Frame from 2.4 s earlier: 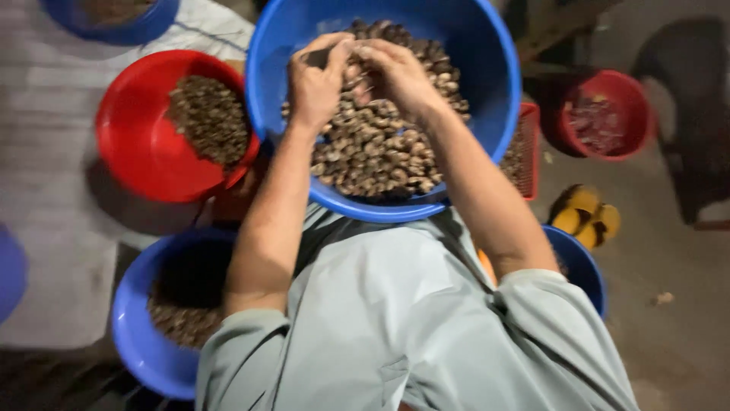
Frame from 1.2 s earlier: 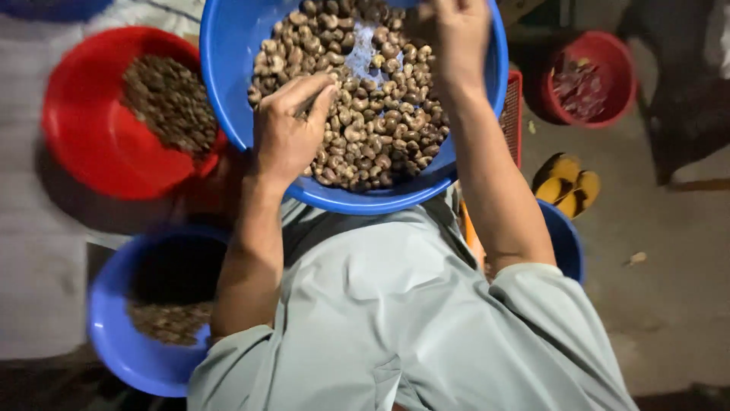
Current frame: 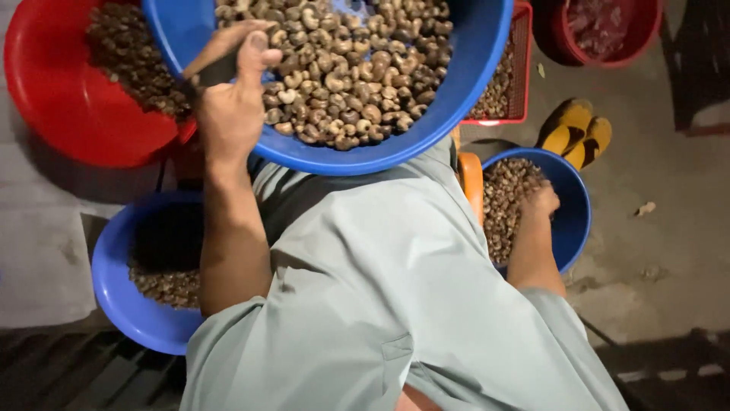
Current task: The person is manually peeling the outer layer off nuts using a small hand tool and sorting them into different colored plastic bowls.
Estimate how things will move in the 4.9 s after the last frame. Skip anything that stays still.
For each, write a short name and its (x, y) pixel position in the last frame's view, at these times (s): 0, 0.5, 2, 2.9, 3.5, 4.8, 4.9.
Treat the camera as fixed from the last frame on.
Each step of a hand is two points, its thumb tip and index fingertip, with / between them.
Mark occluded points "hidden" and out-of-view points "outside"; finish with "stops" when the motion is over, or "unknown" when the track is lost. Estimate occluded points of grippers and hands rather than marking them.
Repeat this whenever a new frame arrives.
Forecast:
small metal peeling knife: (219, 71) (219, 67) (202, 61) (199, 58) (190, 59) (202, 67) (202, 67)
pale cashew nut: hidden hidden outside outside (247, 4) (252, 16) (252, 18)
left hand: (259, 39)/(264, 28) (254, 42)/(252, 20) (232, 26)/(242, 11) (238, 24)/(239, 3) (232, 26)/(232, 1) (238, 26)/(249, 14) (238, 27)/(245, 13)
right hand: (545, 180)/(540, 176) outside (267, 5)/outside (257, 12)/(274, 16) (259, 20)/(260, 27) (259, 33)/(259, 25) (257, 35)/(256, 24)

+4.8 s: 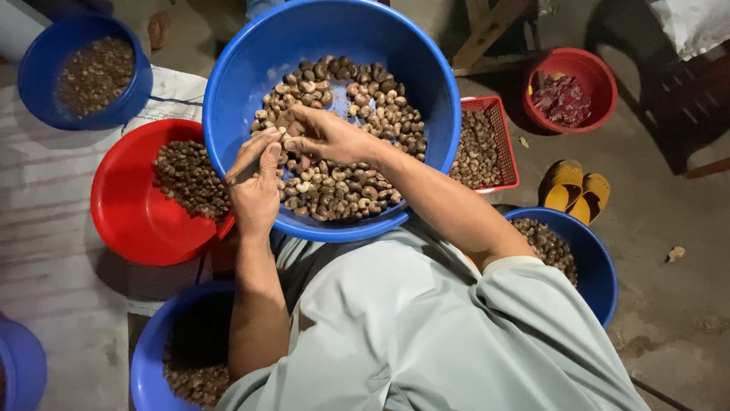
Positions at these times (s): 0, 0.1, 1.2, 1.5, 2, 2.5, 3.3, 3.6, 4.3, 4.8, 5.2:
pale cashew nut: (283, 134) (283, 135) (283, 133) (283, 132) (283, 135) (286, 138) (285, 135) (289, 134) (288, 133) (303, 112) hidden
right hand: (288, 143)/(289, 137) (287, 145)/(287, 137) (284, 144)/(289, 139) (287, 140)/(290, 136) (286, 144)/(291, 140) (289, 141)/(292, 139) (289, 137)/(287, 138) (293, 137)/(283, 132) (291, 136)/(292, 134) (304, 113)/(295, 106) (529, 89)/(540, 60)

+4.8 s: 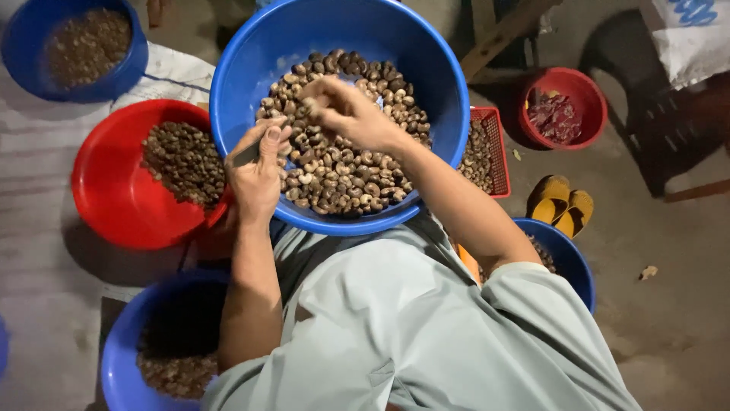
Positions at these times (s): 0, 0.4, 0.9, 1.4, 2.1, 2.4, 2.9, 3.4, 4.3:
right hand: (312, 108)/(303, 101) (525, 104)/(536, 78) (508, 240)/(502, 246) (533, 233)/(542, 231) (325, 152)/(305, 141) (307, 151)/(307, 151) (315, 155)/(312, 150) (302, 165)/(293, 145) (290, 132)/(285, 126)

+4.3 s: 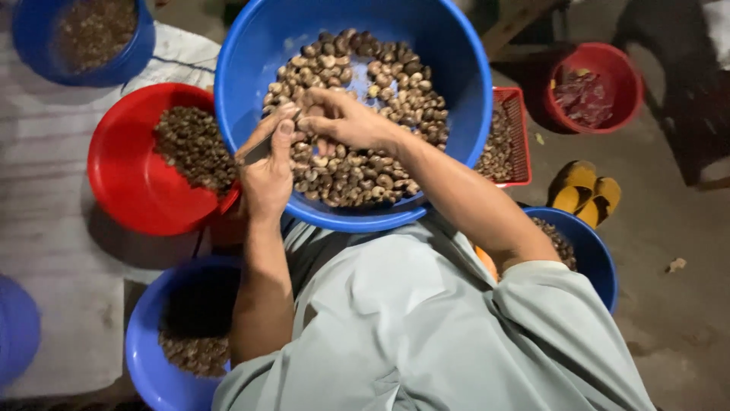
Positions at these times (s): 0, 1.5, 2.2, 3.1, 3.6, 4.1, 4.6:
brownish cashew nut: (299, 116) (300, 110) (300, 113) (302, 108) (302, 99) (299, 99) (298, 104)
left hand: (284, 123)/(293, 109) (287, 124)/(292, 108) (295, 124)/(299, 112) (292, 119)/(295, 106) (302, 122)/(305, 109) (298, 118)/(301, 104) (295, 122)/(298, 110)
right hand: (307, 122)/(302, 115) (306, 122)/(289, 96) (304, 127)/(286, 91) (304, 127)/(294, 92) (310, 117)/(297, 82) (303, 117)/(291, 93) (304, 123)/(292, 93)

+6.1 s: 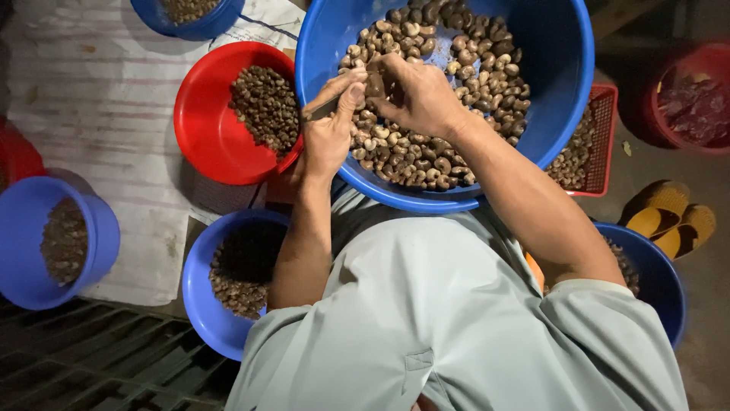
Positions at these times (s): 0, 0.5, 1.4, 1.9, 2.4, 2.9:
right hand: (379, 100)/(375, 65) (379, 102)/(373, 68) (379, 82)/(369, 75) (380, 81)/(376, 73) (374, 90)/(373, 77) (374, 102)/(365, 58)

